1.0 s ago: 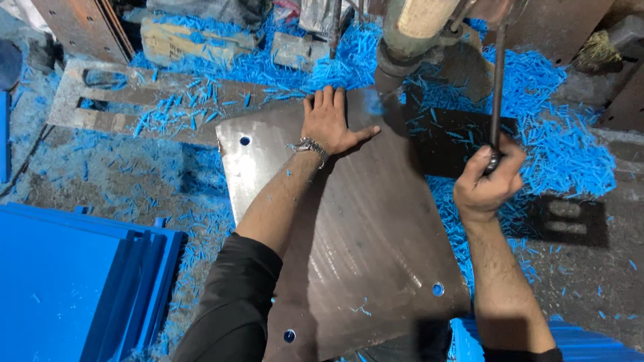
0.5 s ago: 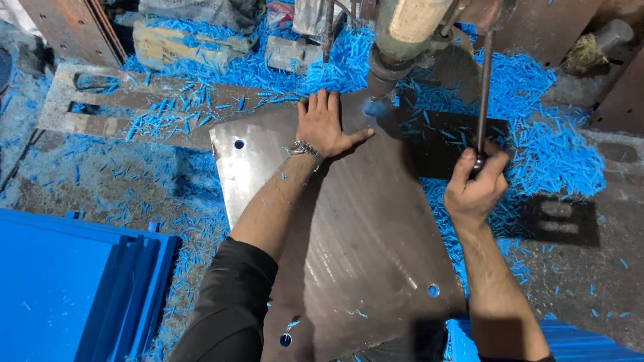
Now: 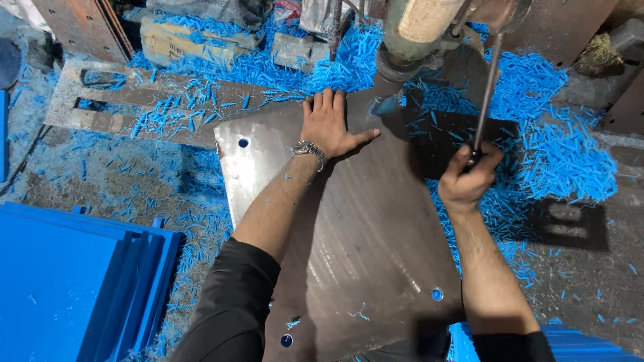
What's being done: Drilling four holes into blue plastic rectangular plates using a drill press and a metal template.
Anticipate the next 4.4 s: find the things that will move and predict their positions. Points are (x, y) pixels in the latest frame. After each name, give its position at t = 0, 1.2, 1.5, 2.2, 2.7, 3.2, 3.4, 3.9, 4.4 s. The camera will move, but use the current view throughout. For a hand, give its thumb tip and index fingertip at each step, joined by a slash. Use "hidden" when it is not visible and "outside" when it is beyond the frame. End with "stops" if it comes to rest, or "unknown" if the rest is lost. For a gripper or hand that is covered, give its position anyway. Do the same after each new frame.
drill press feed lever: (486, 101) (475, 92) (472, 90) (473, 85) (469, 80) (468, 82) (464, 77) (463, 73) (461, 71)
right hand: (465, 150)/(477, 148) (445, 138)/(460, 134) (446, 129)/(458, 126) (442, 121)/(456, 117) (443, 109)/(462, 105) (441, 102)/(466, 97) (438, 96)/(468, 89) (440, 90)/(470, 84) (443, 80)/(471, 74)

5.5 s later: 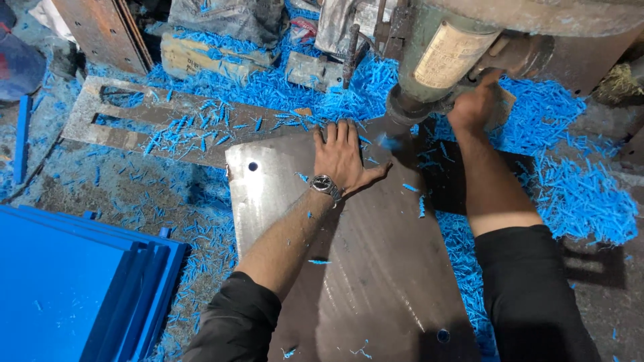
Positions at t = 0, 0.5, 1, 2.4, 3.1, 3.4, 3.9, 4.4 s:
metal template plate with corner holes: (344, 253) (347, 254) (343, 260) (336, 268) (339, 268) (336, 270) (345, 264) (351, 280)
drill press feed lever: (487, 72) (485, 69) (481, 84) (500, 139) stops
left hand: (386, 170)/(351, 123) (389, 167)/(349, 124) (387, 165)/(347, 121) outside outside (370, 37)/(360, 26) (285, 161)/(262, 142) (245, 215)/(210, 206)
right hand: (462, 89)/(483, 75) (485, 71)/(472, 72) (465, 95)/(474, 86) (414, 313)/(426, 292) (412, 313)/(424, 294) (420, 328)/(436, 307) outside/(470, 348) (491, 300)/(467, 320)

